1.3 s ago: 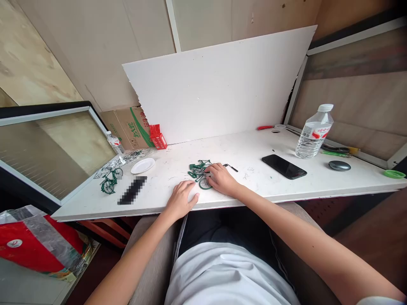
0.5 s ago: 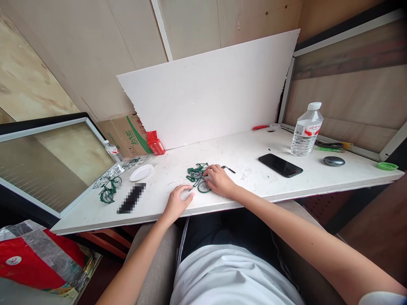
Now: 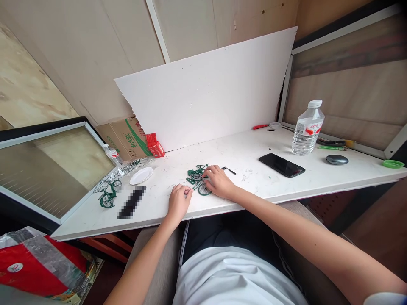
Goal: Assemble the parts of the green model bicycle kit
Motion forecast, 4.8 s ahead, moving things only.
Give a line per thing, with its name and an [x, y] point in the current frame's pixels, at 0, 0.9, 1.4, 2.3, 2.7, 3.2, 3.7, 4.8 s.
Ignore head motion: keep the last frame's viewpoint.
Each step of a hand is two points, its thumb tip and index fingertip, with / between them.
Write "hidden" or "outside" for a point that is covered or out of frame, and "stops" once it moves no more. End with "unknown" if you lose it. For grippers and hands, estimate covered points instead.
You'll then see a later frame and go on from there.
green model bicycle frame: [193, 178] [193, 178] [193, 178] [193, 178] [193, 178] [193, 178] [193, 178] [191, 188]
left hand: [191, 190]/[191, 193] [192, 189]/[193, 187] [200, 197]/[200, 186] [203, 203]/[204, 187] [203, 202]/[203, 187] unknown
right hand: [206, 180]/[203, 178] [203, 180]/[201, 182] [209, 178]/[206, 178] [209, 176]/[207, 179] [209, 176]/[206, 178] [210, 176]/[208, 178] [206, 168]/[204, 169] [198, 185]/[197, 188]

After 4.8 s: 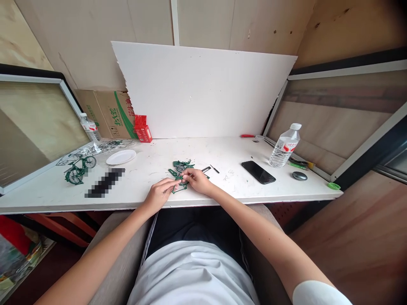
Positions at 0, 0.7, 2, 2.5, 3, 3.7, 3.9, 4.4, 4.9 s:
green model bicycle frame: [176, 176] [173, 174] [173, 175] [173, 174] [173, 175] [172, 174] [171, 174] [167, 174] [168, 171]
left hand: [174, 186]/[182, 182] [168, 182]/[170, 179] [170, 182]/[172, 181] [170, 183]/[173, 181] [170, 183]/[173, 182] [168, 183]/[172, 184] [170, 182]/[171, 176] [172, 179]/[173, 188] [171, 176]/[180, 177]
right hand: [183, 175]/[182, 178] [184, 170]/[181, 171] [181, 177]/[180, 176] [181, 177]/[179, 175] [178, 181]/[176, 179] [177, 185]/[169, 182] [177, 184]/[171, 182] [174, 177]/[173, 175] [171, 183]/[171, 180]

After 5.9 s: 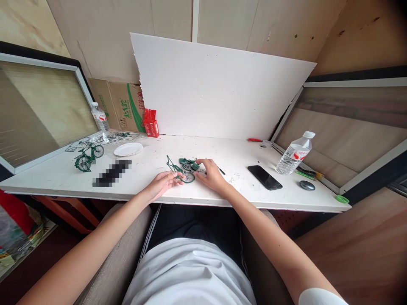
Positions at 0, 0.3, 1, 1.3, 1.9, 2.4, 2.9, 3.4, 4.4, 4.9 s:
right hand: [196, 173]/[195, 163] [191, 178]/[187, 170] [184, 181]/[180, 177] [183, 183]/[179, 177] [183, 183]/[178, 178] [184, 180]/[181, 179] [186, 179]/[182, 179] [191, 173]/[183, 174] [184, 177]/[182, 175] [183, 178]/[177, 176]

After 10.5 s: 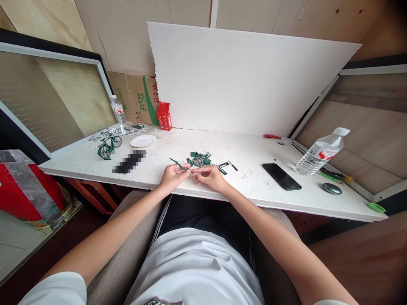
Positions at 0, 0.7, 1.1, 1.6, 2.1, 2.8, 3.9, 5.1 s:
green model bicycle frame: [179, 164] [177, 163] [187, 156] [188, 160] [187, 158] [187, 155] [195, 156] [191, 155]
left hand: [193, 171]/[190, 166] [192, 168]/[189, 163] [200, 161]/[197, 156] [201, 166]/[198, 161] [200, 166]/[198, 162] [199, 160]/[198, 160] unknown
right hand: [194, 176]/[190, 172] [194, 174]/[190, 170] [202, 168]/[197, 162] [202, 170]/[200, 167] [200, 171]/[198, 168] [204, 161]/[202, 159] [210, 166]/[208, 167] [210, 168]/[208, 168]

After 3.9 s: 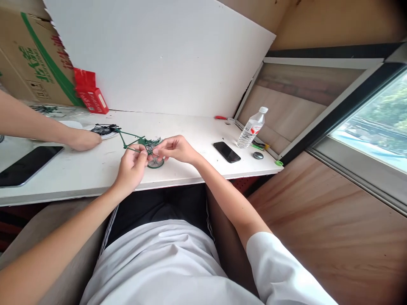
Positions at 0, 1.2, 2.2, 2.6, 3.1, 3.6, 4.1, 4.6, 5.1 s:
green model bicycle frame: [132, 142] [128, 142] [137, 138] [133, 135] [129, 133] [116, 136] [116, 138] [115, 138] [121, 138]
right hand: [154, 152]/[154, 153] [153, 154]/[154, 155] [146, 154]/[148, 155] [148, 155]/[149, 152] [149, 149]/[148, 143] [162, 149]/[157, 145] [163, 153]/[154, 153] [162, 154]/[157, 151] [161, 154]/[158, 153]

